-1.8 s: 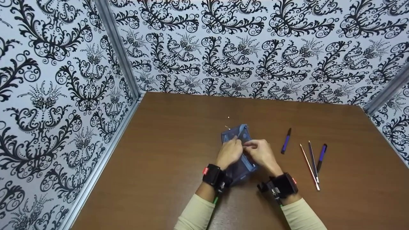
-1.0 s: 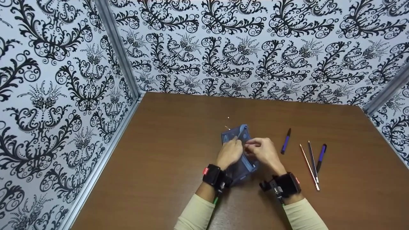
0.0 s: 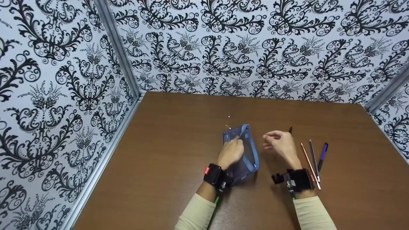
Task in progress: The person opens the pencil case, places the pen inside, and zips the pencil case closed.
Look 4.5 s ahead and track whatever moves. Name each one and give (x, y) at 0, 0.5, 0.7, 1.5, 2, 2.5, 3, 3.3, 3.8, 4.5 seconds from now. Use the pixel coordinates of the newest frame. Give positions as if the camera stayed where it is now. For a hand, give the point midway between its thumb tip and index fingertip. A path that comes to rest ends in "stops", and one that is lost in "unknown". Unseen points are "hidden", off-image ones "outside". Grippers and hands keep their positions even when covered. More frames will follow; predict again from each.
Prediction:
blue and black pen: (289, 132) (289, 132) (289, 132) (289, 132) (289, 132) (289, 132) (289, 132) (289, 132) (289, 132) (281, 137)
right hand: (266, 138) (275, 139) (280, 138) (288, 140) (291, 139) (292, 139) (290, 139) stops

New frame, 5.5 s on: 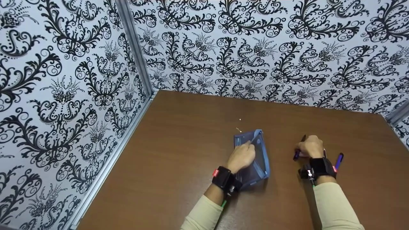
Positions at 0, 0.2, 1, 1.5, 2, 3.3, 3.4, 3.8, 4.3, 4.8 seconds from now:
blue and black pen: (300, 148) (300, 148) (297, 146) (294, 142) (292, 143) (274, 146) (272, 146) (268, 148) (265, 149) (264, 150)
right hand: (301, 150) (299, 151) (296, 148) (294, 141) (294, 142) (276, 146) (274, 146) (270, 148) (268, 150) (265, 151)

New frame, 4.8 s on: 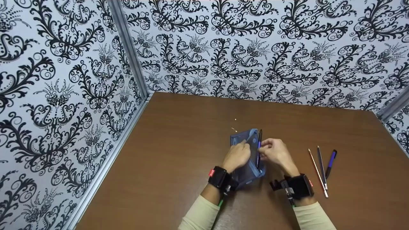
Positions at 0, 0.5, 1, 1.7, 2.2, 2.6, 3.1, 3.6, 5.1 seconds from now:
blue and black pen: (259, 149) (257, 149) (254, 149) (252, 150) (251, 152) hidden hidden hidden hidden
right hand: (261, 150) (259, 151) (257, 152) (256, 153) (255, 153) (255, 153) (259, 153) (266, 150) (293, 147)

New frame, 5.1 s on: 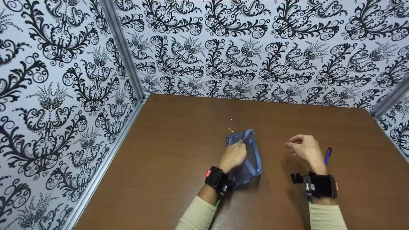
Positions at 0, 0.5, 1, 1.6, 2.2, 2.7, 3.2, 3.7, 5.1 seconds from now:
dark striped pencil: (317, 164) (317, 164) (317, 164) (317, 164) (317, 164) (316, 162) (315, 161) (315, 160) (309, 149)
right hand: (288, 145) (299, 148) (311, 150) (317, 155) (321, 159) (319, 160) (318, 159) (318, 159) (312, 145)

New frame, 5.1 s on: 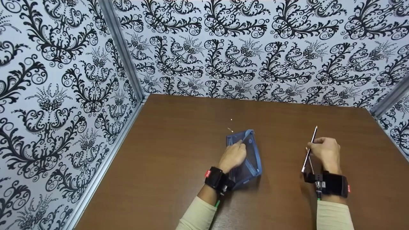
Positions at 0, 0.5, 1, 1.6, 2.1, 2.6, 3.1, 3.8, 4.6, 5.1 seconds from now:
dark striped pencil: (309, 149) (305, 147) (299, 145) (294, 143) (290, 141) (283, 141) (276, 142) (266, 144) (257, 148) (252, 151)
right hand: (312, 145) (308, 143) (303, 141) (297, 139) (293, 138) (286, 138) (279, 139) (270, 141) (259, 146) (254, 151)

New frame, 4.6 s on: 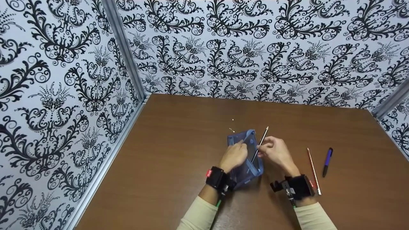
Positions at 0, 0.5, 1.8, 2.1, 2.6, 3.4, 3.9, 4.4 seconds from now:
right hand: (261, 147) (256, 151) (251, 153) (252, 152) (252, 153) (261, 150) (272, 147) (282, 145)

